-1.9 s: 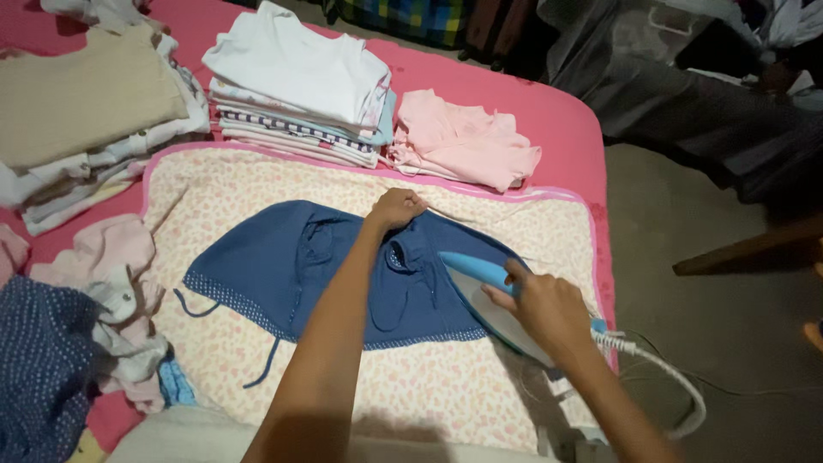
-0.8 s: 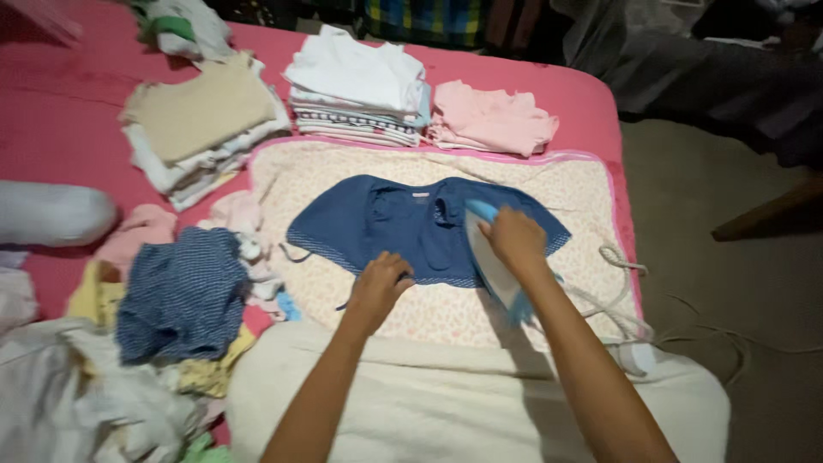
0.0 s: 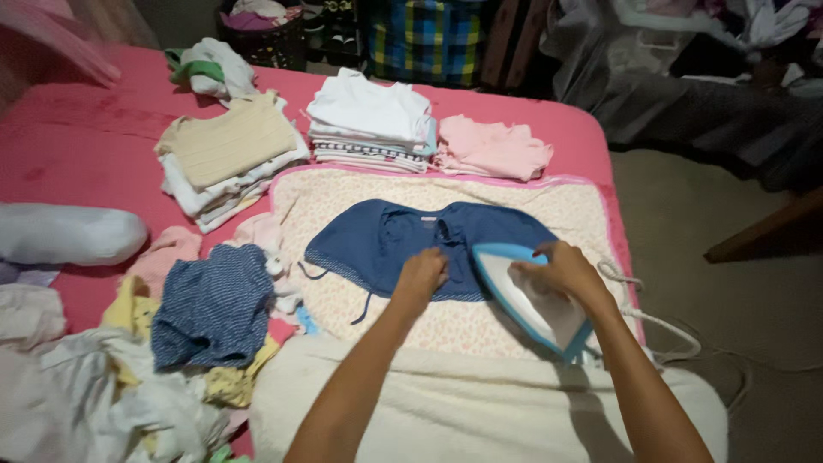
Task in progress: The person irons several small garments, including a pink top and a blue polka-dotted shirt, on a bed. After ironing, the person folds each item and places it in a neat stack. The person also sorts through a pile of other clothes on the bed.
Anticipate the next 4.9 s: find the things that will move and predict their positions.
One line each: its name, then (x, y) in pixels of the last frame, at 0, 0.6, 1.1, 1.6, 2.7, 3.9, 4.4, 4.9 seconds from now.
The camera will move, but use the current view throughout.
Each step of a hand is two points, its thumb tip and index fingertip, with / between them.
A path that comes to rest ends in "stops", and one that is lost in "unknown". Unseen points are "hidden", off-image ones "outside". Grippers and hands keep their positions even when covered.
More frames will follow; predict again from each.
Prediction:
blue and white clothes iron: (534, 298) (487, 293) (467, 259) (456, 256) (417, 293) (344, 255) (338, 255) (453, 290)
blue polka-dot baby wrap shirt: (422, 251) (443, 253) (429, 261) (424, 253) (438, 247) (436, 253) (441, 250) (420, 255)
left hand: (445, 270)/(440, 261) (457, 214)/(449, 204) (408, 218)/(399, 209) (379, 206)/(367, 188) (324, 260)/(329, 240) (326, 264)/(299, 239) (298, 257)/(295, 238) (362, 250)/(346, 228)
right hand: (516, 268)/(538, 257) (460, 268)/(482, 266) (447, 236)/(467, 239) (440, 240)/(461, 238) (400, 263)/(424, 261) (333, 243)/(351, 230) (319, 236)/(339, 225) (437, 268)/(457, 255)

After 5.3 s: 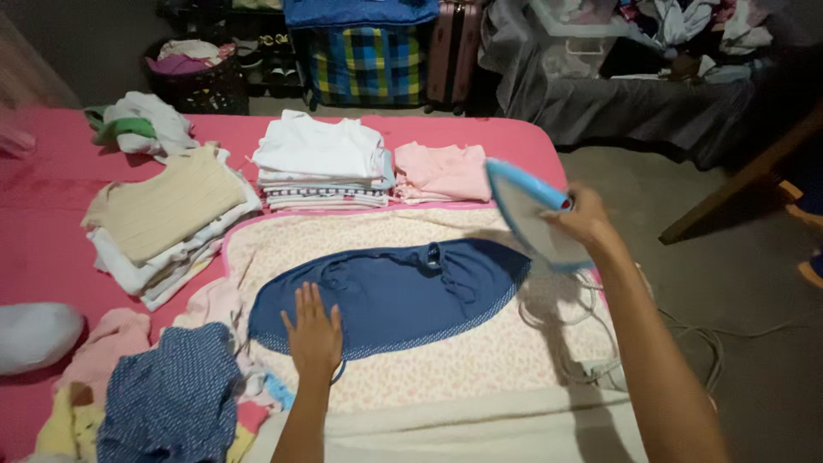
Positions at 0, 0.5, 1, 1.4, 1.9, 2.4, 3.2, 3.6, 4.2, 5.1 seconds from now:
blue and white clothes iron: (540, 219) (514, 190) (521, 192) stops
blue polka-dot baby wrap shirt: (392, 297) (392, 297) (393, 299) (428, 297) (419, 323) (424, 333) (412, 323) (416, 342) (420, 329) (415, 323)
left hand: (335, 307)/(311, 285) (326, 295)/(301, 276) (330, 282)/(317, 269) (401, 347)/(389, 335) (362, 305)/(338, 291) (397, 321)/(406, 290) (384, 322)/(386, 308) (427, 312)/(427, 302) (421, 311)/(421, 297) (429, 321)/(441, 284)
right hand: (541, 219)/(554, 207) (519, 213)/(527, 197) (423, 259)/(409, 271) (385, 299)/(379, 291) (407, 319)/(393, 292) (436, 296)/(423, 270) (441, 326)/(441, 313) (437, 305)/(427, 303) (454, 308)/(450, 287) (451, 286)/(444, 260)

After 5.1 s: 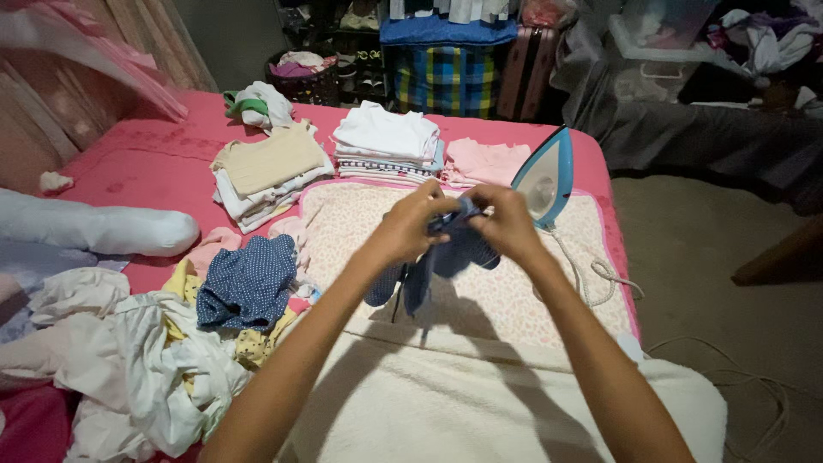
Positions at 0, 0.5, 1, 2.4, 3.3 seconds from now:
blue polka-dot baby wrap shirt: (435, 255) (472, 248) (444, 271) (452, 244) (447, 252)
left hand: (443, 241)/(456, 212) (430, 212)/(422, 214) (410, 218)/(408, 212) (468, 283)/(465, 272) (442, 227)/(435, 225)
right hand: (465, 221)/(463, 199) (511, 208)/(504, 189) (469, 207)/(472, 206) (490, 220)/(491, 203) (405, 279)/(412, 257)

